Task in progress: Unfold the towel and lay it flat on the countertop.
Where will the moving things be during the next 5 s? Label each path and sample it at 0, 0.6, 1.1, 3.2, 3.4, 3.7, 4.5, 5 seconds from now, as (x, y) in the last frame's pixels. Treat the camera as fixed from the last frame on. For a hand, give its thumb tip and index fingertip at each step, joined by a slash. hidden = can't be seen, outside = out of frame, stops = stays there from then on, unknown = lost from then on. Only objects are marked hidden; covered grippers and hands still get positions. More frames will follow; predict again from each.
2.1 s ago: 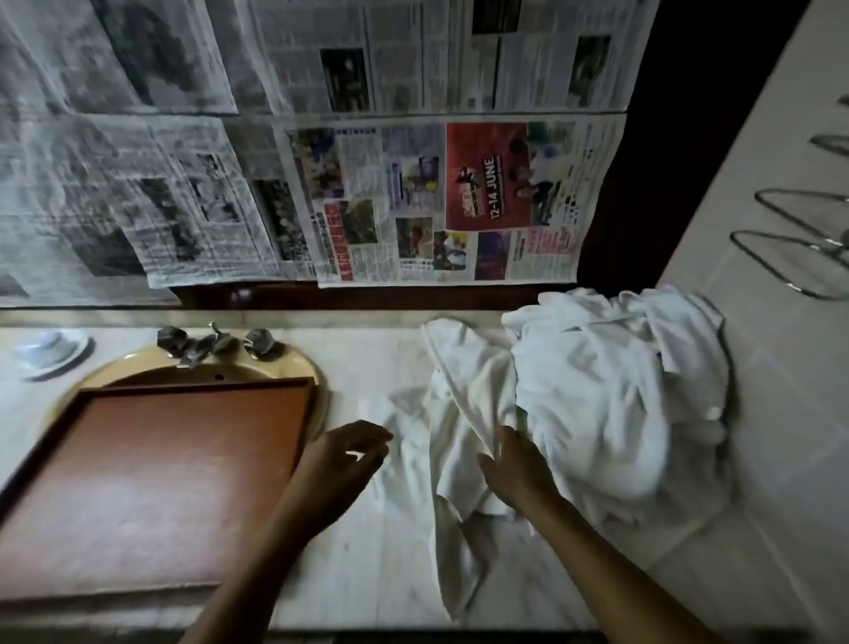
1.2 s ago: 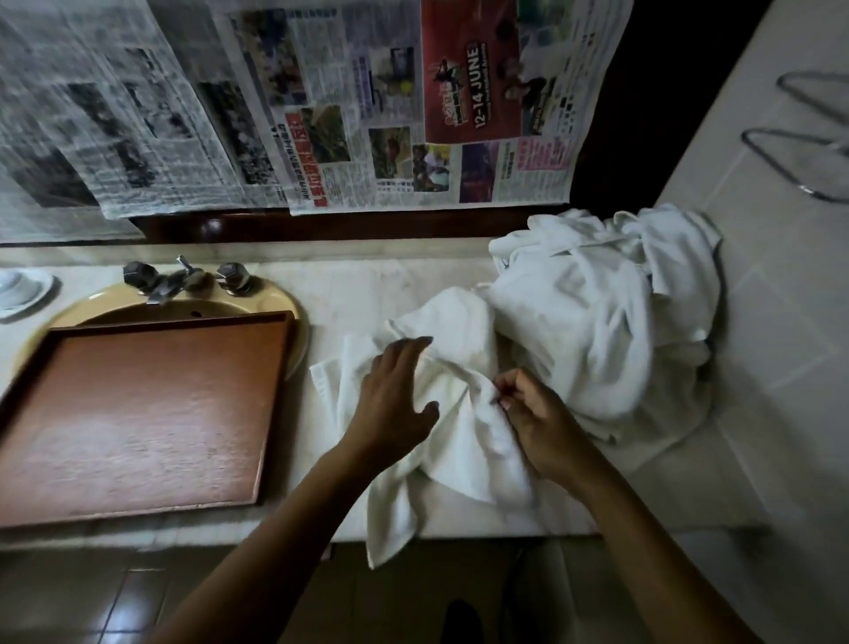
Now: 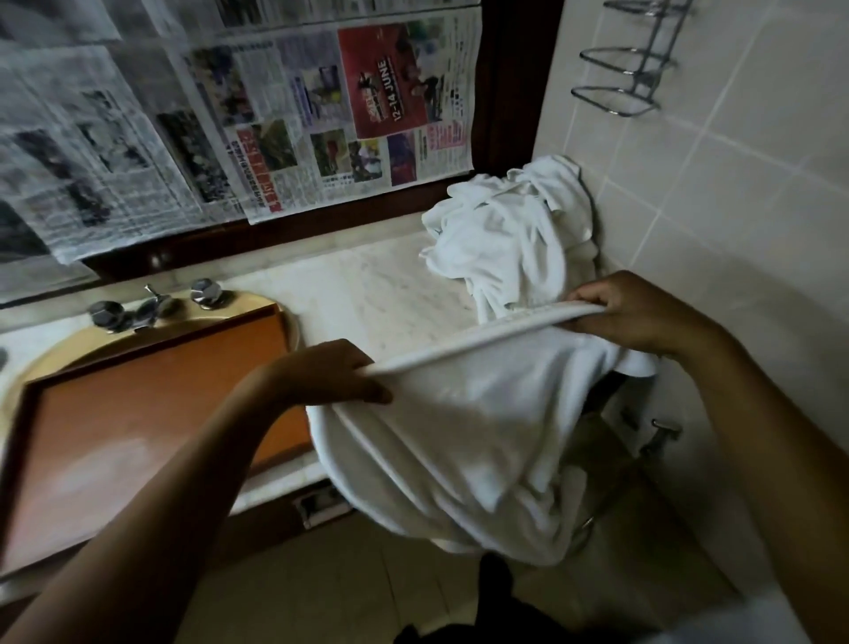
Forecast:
white hand towel: (464, 432) (454, 413) (440, 435) (424, 334) (425, 331) (431, 347) stops
left hand: (392, 398)/(370, 395) (331, 371)/(304, 369) (287, 400)/(274, 403) unknown
right hand: (551, 324)/(576, 329) (573, 365)/(611, 353) (586, 363)/(592, 352) (455, 188)/(469, 191) (457, 193)/(470, 195) (430, 223)/(436, 208) (468, 362)/(461, 338) (471, 378)/(465, 356)

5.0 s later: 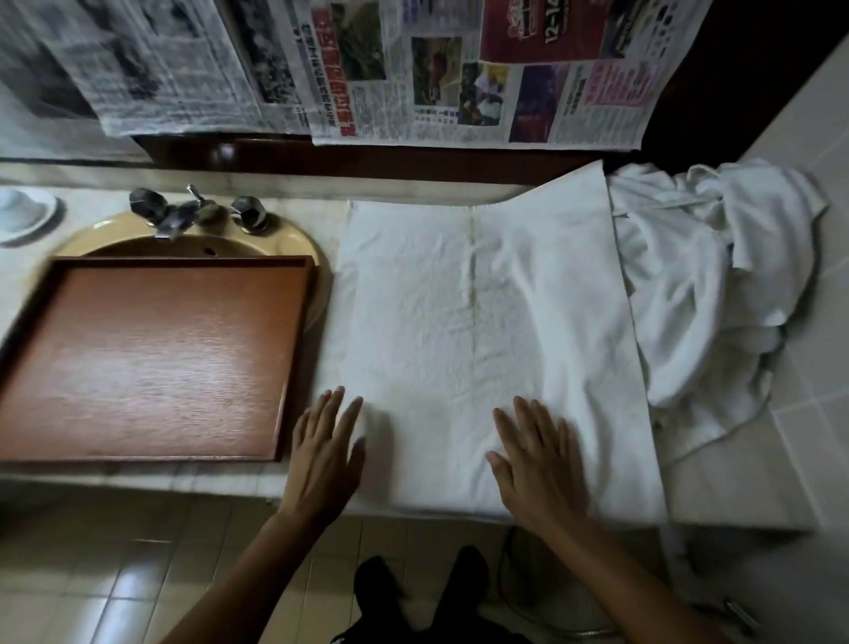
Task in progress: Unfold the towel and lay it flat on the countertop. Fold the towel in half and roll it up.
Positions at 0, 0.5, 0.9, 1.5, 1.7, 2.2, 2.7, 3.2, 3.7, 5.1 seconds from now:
white hand towel: (480, 372) (480, 372) (480, 372) (480, 372) (480, 372) (460, 375) (471, 373) (448, 362) (422, 353) (399, 369)
left hand: (360, 439)/(355, 401) (262, 450)/(276, 387) (282, 431)/(277, 383) (477, 363)/(477, 338) (545, 330)/(541, 308) (631, 314)/(603, 307) (599, 313)/(601, 321) (447, 298)/(463, 295) (342, 298)/(353, 303) (332, 347)/(314, 345)
right hand: (494, 455)/(501, 416) (445, 457)/(456, 415) (440, 445)/(451, 404) (570, 302)/(575, 275) (590, 241)/(593, 216) (586, 181)/(595, 187) (596, 156)/(599, 159) (473, 139)/(472, 139) (362, 184)/(359, 189) (417, 445)/(429, 428)

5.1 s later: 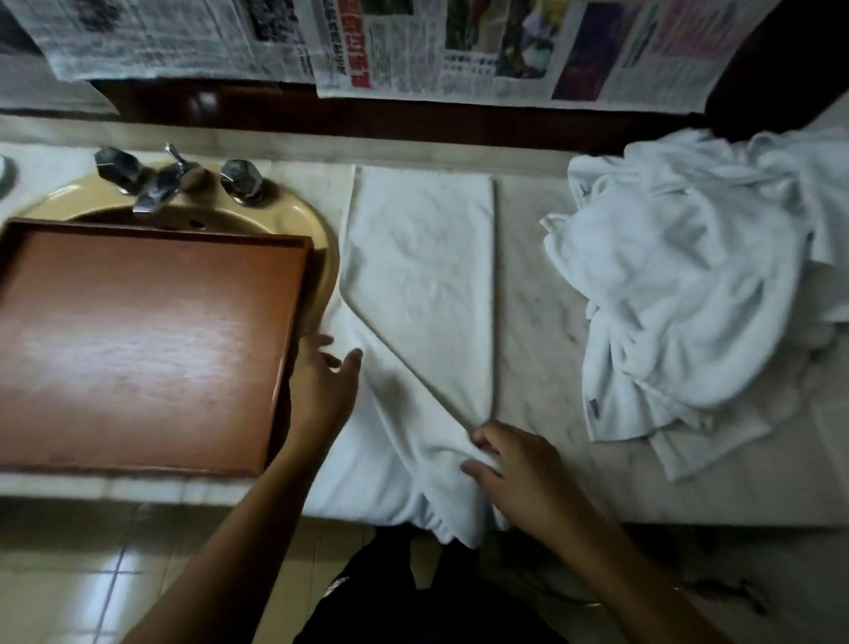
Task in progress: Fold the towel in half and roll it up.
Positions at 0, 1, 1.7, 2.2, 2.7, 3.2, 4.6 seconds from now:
white hand towel: (418, 359) (421, 374) (420, 393) (424, 397) (417, 402) (426, 397) (432, 403)
left hand: (357, 350)/(336, 346) (336, 494)/(343, 491) (350, 541)/(353, 523) (336, 506)/(332, 518) (321, 482)/(324, 495) (339, 452)/(335, 465) (370, 301)/(366, 321)
right hand: (461, 463)/(472, 443) (496, 423)/(511, 432) (493, 476)/(503, 483) (492, 457)/(500, 473) (483, 466)/(502, 467) (512, 447)/(520, 462) (505, 291)/(517, 306)

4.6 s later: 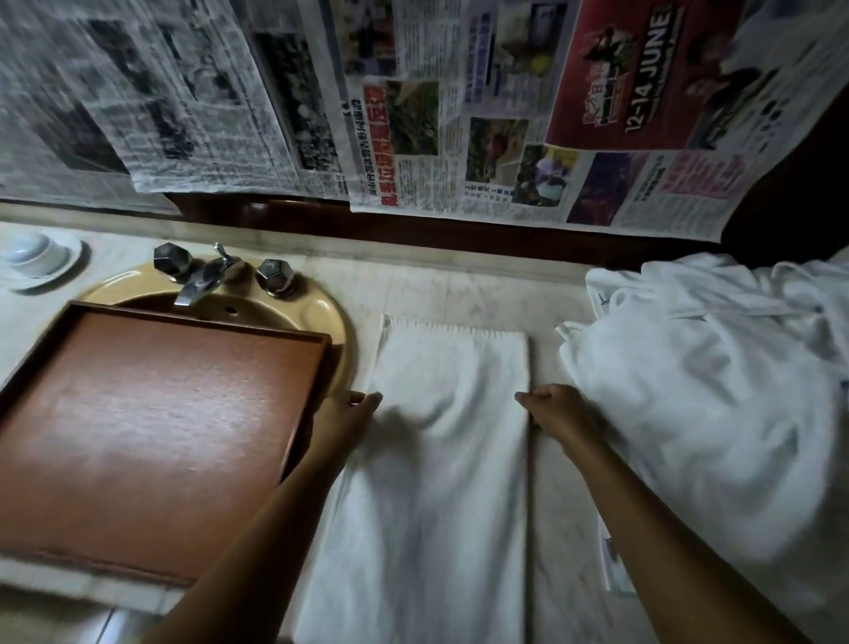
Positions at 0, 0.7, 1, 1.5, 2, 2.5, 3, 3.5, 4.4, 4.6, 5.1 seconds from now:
white hand towel: (431, 511) (435, 478) (436, 478) (442, 459) (446, 436) (444, 452) (450, 448) (448, 438) (452, 447) (453, 446) (448, 438)
left hand: (377, 397)/(371, 418) (379, 338)/(372, 338) (374, 339)/(374, 325) (427, 399)/(424, 359) (433, 350)/(428, 315) (416, 444)/(416, 400) (439, 377)/(437, 342) (413, 464)/(416, 420) (361, 532)/(349, 538) (362, 530)/(346, 532) (357, 537)/(346, 515)
right hand: (515, 396)/(527, 413) (515, 343)/(522, 364) (513, 345)/(534, 349) (470, 395)/(478, 361) (480, 378)/(492, 345) (472, 436)/(489, 397) (466, 371)/(476, 341) (472, 463)/(477, 424) (523, 553)/(543, 557) (530, 564)/(546, 555) (512, 571)/(545, 550)

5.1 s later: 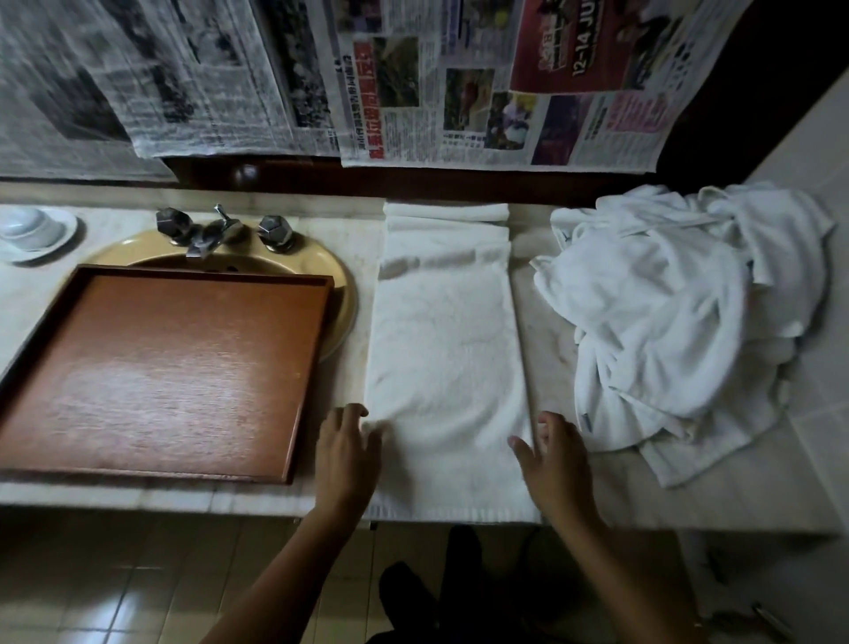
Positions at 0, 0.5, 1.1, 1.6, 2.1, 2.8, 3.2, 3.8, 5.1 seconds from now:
left hand: (379, 431)/(368, 416) (407, 415)/(397, 375) (430, 351)/(427, 318) (422, 401)/(415, 358) (380, 458)/(376, 413) (366, 517)/(387, 509) (368, 508)/(375, 498) (373, 490)/(373, 482) (376, 482)/(389, 478)
right hand: (511, 443)/(536, 425) (488, 425)/(503, 390) (458, 353)/(464, 325) (505, 382)/(518, 350) (515, 460)/(526, 420) (527, 529)/(517, 512) (528, 508)/(523, 502) (535, 500)/(511, 478) (531, 490)/(495, 475)

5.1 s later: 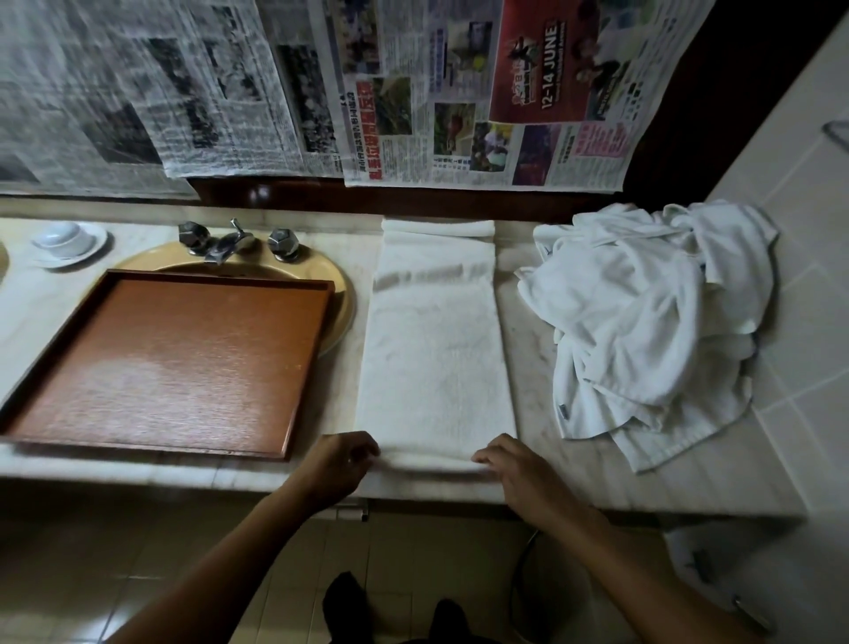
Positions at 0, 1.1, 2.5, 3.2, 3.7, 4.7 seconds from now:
left hand: (366, 461)/(378, 458) (361, 475)/(381, 449) (378, 474)/(386, 453) (374, 469)/(382, 455) (373, 447)/(372, 445) (367, 465)/(391, 419)
right hand: (510, 472)/(477, 458) (498, 477)/(481, 449) (482, 471)/(474, 445) (490, 477)/(478, 461) (505, 464)/(476, 441) (506, 471)/(473, 422)

